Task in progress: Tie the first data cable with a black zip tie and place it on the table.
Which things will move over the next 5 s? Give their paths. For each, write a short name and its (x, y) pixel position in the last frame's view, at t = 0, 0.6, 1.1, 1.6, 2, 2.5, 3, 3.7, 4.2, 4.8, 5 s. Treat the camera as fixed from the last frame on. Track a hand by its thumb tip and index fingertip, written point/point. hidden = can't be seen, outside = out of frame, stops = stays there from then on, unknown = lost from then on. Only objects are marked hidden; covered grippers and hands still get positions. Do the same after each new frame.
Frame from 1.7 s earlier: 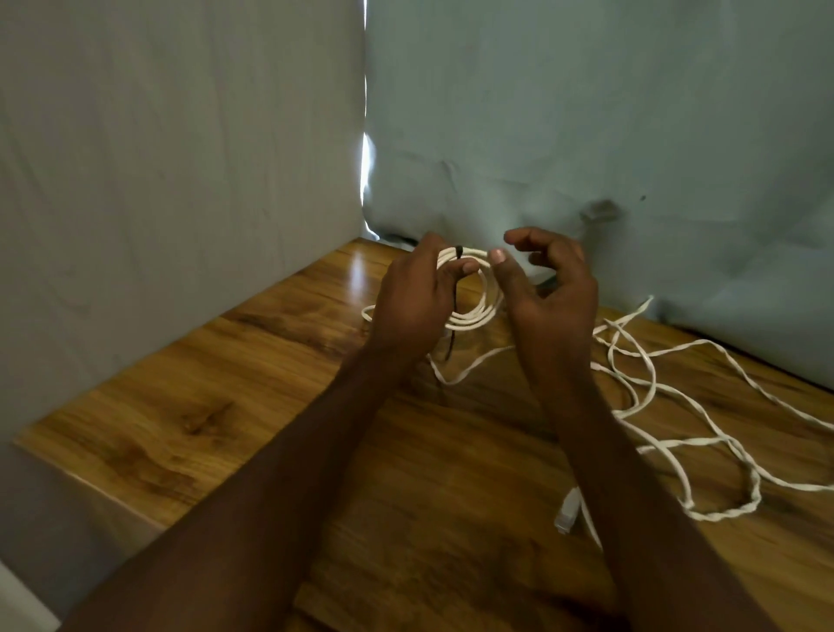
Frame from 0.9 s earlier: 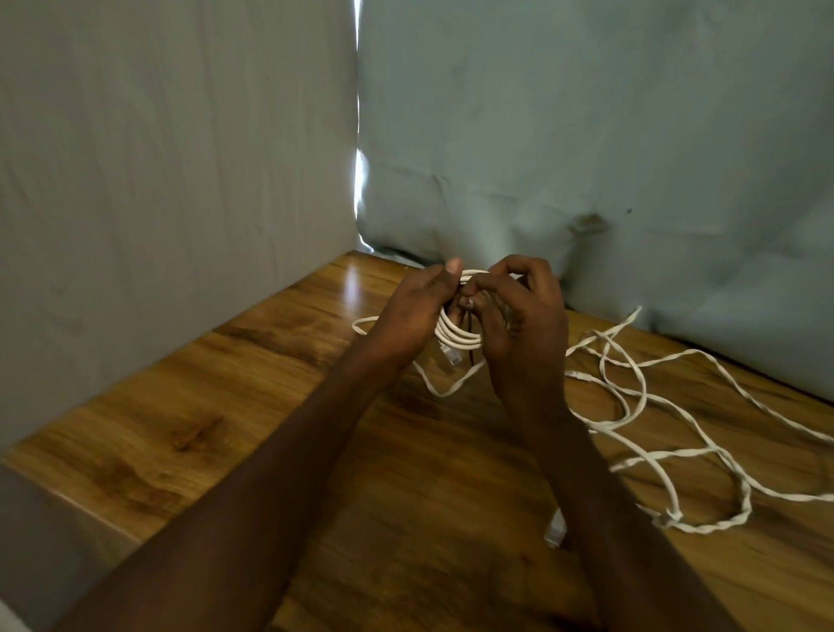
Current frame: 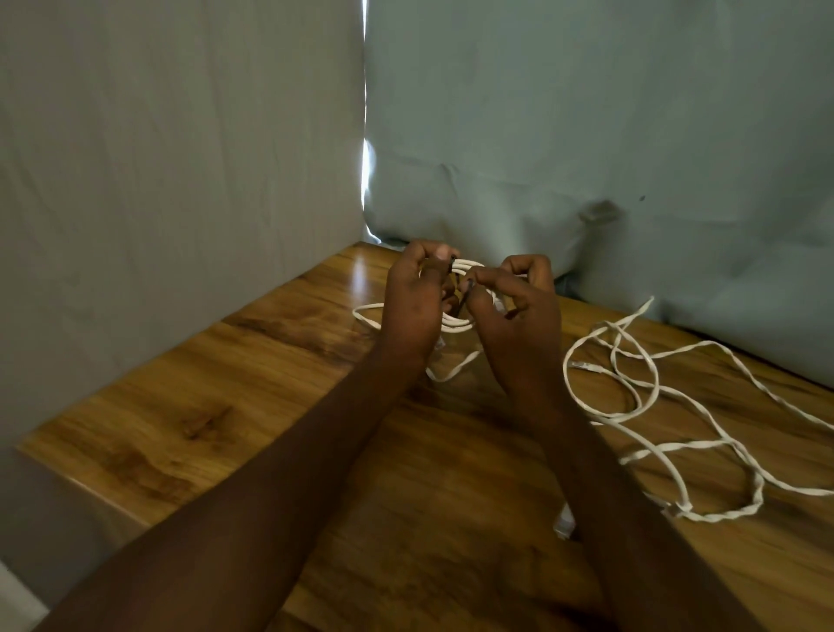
coiled white data cable: (461, 297) (488, 329) (501, 326) (482, 309) (471, 304) (468, 313) (450, 317) (491, 314) (471, 330) (511, 346) (516, 343)
black zip tie: (456, 274) (506, 272) (508, 291) (480, 272) (467, 276) (463, 286) (450, 290) (497, 280) (467, 275) (530, 306) (528, 312)
left hand: (439, 252)/(450, 262) (493, 281)/(489, 295) (499, 296)/(507, 275) (471, 280)/(480, 268) (464, 283)/(466, 267) (460, 294)/(463, 277) (448, 293)/(468, 282) (475, 271)/(485, 285) (455, 264)/(459, 282) (519, 311)/(523, 295) (515, 310)/(526, 300)
right hand: (472, 284)/(463, 274) (512, 271)/(507, 267) (507, 286)/(500, 284) (494, 274)/(493, 272) (484, 297)/(491, 266) (491, 292)/(484, 271) (461, 316)/(445, 294) (506, 284)/(513, 271) (472, 286)/(466, 278) (530, 284)/(525, 283) (538, 296)/(530, 290)

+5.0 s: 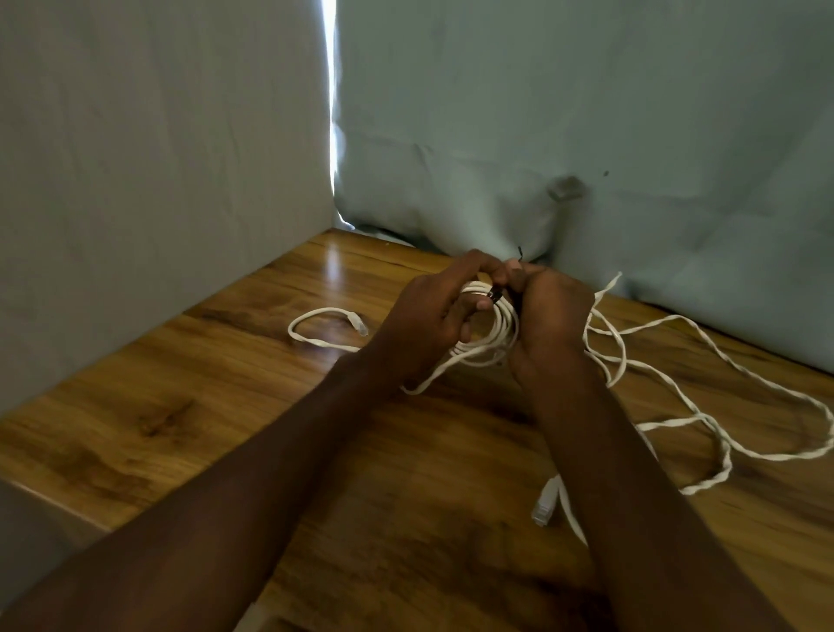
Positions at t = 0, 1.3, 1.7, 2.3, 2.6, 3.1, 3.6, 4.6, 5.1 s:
coiled white data cable: (486, 323) (438, 303) (449, 302) (453, 307) (452, 308) (452, 317) (453, 318) (456, 320) (456, 309)
black zip tie: (498, 292) hidden (462, 264) (464, 268) (461, 268) (465, 275) (467, 277) (474, 274) (463, 274)
left hand: (484, 290)/(495, 279) (443, 273)/(447, 275) (447, 271)/(458, 273) (448, 270)/(455, 259) (444, 270)/(451, 258) (452, 278)/(458, 262) (452, 282)/(458, 266) (459, 287)/(473, 272) (447, 277)/(454, 263)
right hand: (507, 276)/(499, 270) (457, 276)/(450, 266) (476, 261)/(480, 254) (480, 255)/(477, 250) (481, 259)/(480, 253) (480, 280)/(476, 281) (481, 280)/(474, 279) (471, 279)/(470, 266) (474, 279)/(481, 269)

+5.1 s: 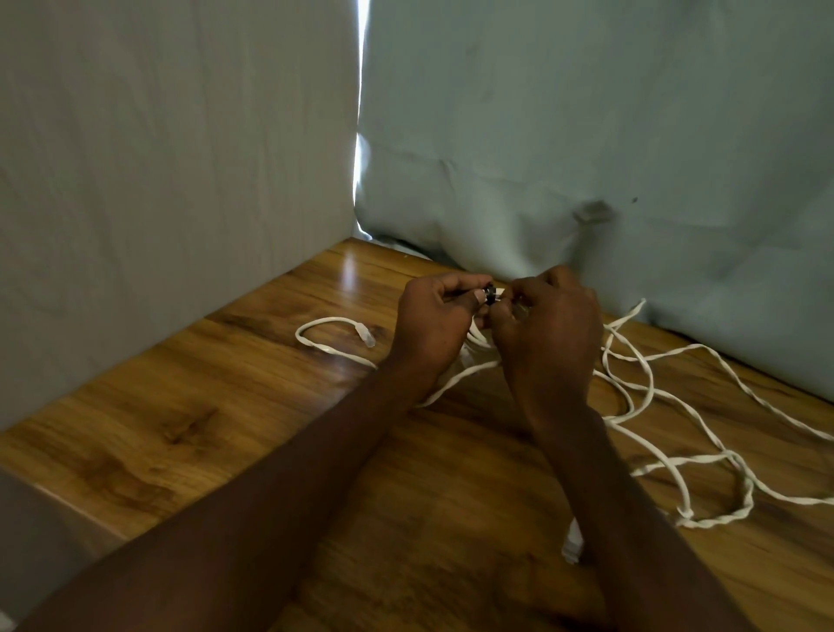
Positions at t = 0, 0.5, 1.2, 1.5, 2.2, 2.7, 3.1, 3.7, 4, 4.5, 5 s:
coiled white data cable: (481, 328) (488, 328) (484, 320) (483, 322) (480, 324) (480, 325) (478, 319) (479, 327) (468, 336) stops
left hand: (473, 296)/(480, 281) (486, 297)/(489, 279) (484, 294)/(486, 274) (486, 295)/(488, 277) (478, 293)/(479, 282) (476, 293)/(480, 281) (469, 289)/(473, 280) (469, 299)/(482, 290) (465, 310)/(479, 298) (469, 316)/(477, 304) (465, 312)/(472, 300)
right hand: (501, 299)/(509, 289) (504, 293)/(513, 304) (510, 291)/(509, 288) (515, 294)/(515, 291) (505, 294)/(513, 262) (500, 298)/(505, 268) (505, 299)/(515, 290) (494, 310)/(505, 291) (478, 306)/(488, 301) (491, 315)/(495, 322) (473, 312)/(473, 311)

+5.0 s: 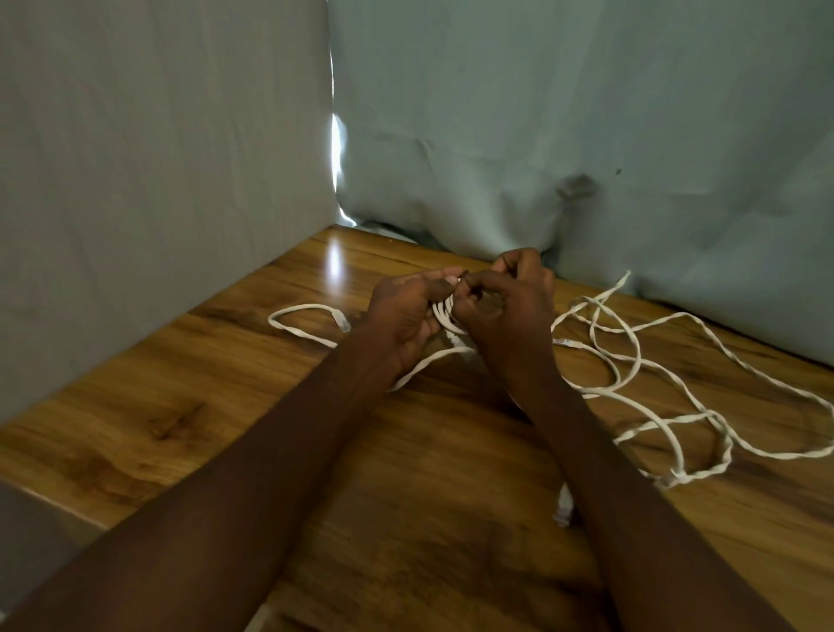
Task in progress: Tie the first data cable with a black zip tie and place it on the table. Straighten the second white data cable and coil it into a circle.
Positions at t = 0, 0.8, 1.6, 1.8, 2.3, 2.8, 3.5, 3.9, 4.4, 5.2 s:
coiled white data cable: (450, 314) (468, 279) (489, 273) (476, 279) (476, 285) (450, 255) outside hidden hidden outside
black zip tie: (463, 278) (471, 249) (507, 240) (486, 244) (480, 252) (448, 215) outside hidden hidden outside
twisted white data cable: (646, 362) (646, 362) (646, 362) (646, 362) (646, 362) (646, 362) (646, 362) (646, 362) (646, 362) (611, 322)
left hand: (451, 294)/(458, 281) (461, 265)/(468, 260) (454, 250)/(478, 264) (450, 244)/(480, 261) (455, 241)/(466, 246) (418, 201)/(448, 219) outside outside (720, 533)/(741, 472) (532, 278)/(547, 337)
right hand: (458, 293)/(458, 292) (498, 270)/(487, 251) (517, 257)/(497, 245) (510, 244)/(489, 245) (510, 245)/(488, 250) (488, 245)/(478, 226) outside outside outside (596, 298)/(564, 326)

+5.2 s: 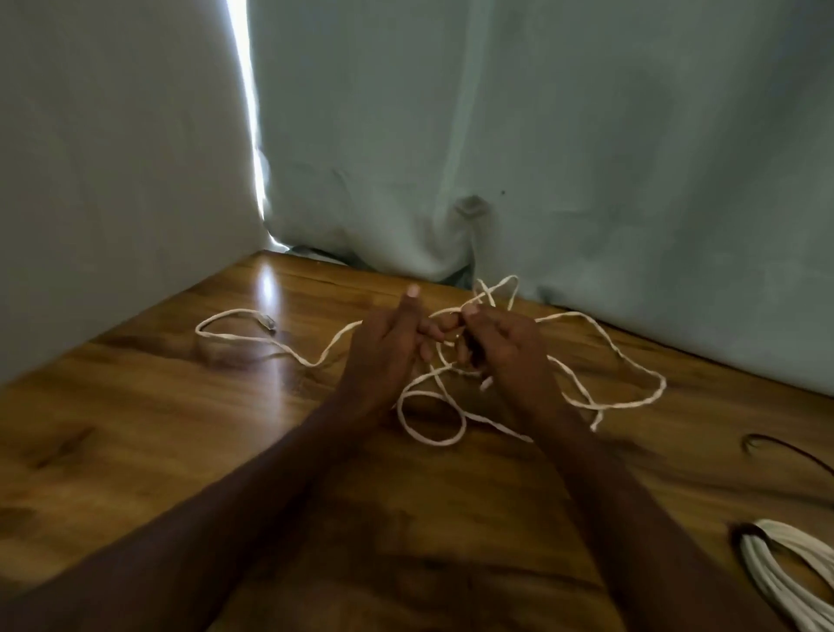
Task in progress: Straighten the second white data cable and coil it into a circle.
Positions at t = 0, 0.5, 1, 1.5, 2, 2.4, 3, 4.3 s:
twisted white data cable: (508, 326) (527, 255) (529, 282) (513, 298) (495, 297) (455, 325) (507, 298) (488, 319)
left hand: (414, 288)/(437, 341) (449, 227)/(469, 240) (469, 235)/(492, 242) (442, 224)/(458, 233) (417, 190)/(443, 229) (430, 218)/(447, 251) (495, 272)/(478, 328) (489, 273)/(481, 323)
right hand: (475, 303)/(452, 330) (527, 303)/(530, 272) (550, 289)/(555, 287) (523, 304)/(526, 304) (509, 308)/(507, 313) (462, 320)/(461, 312) (532, 271)/(534, 281) (503, 292)/(502, 293)

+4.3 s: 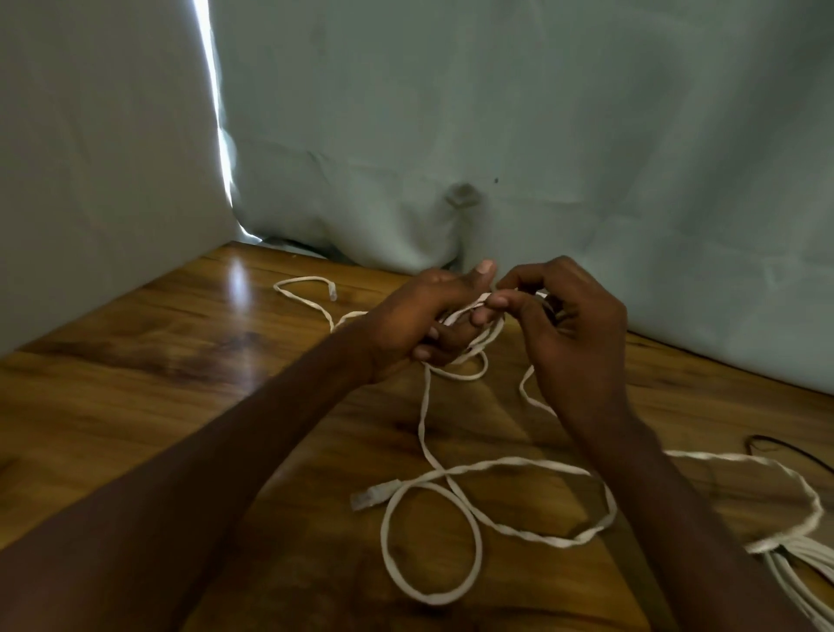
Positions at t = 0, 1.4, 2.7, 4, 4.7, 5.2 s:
twisted white data cable: (482, 317) (420, 305) (480, 312) (471, 307) (476, 305) (478, 309)
left hand: (490, 268)/(481, 324) (399, 213)/(425, 250) (492, 266)/(478, 313) (475, 250)/(454, 302) (479, 249)/(451, 304) (479, 256)/(468, 294)
right hand: (505, 290)/(503, 291) (421, 359)/(421, 359) (519, 282)/(521, 291) (519, 271)/(513, 297) (496, 289)/(466, 305) (488, 309)/(473, 314)

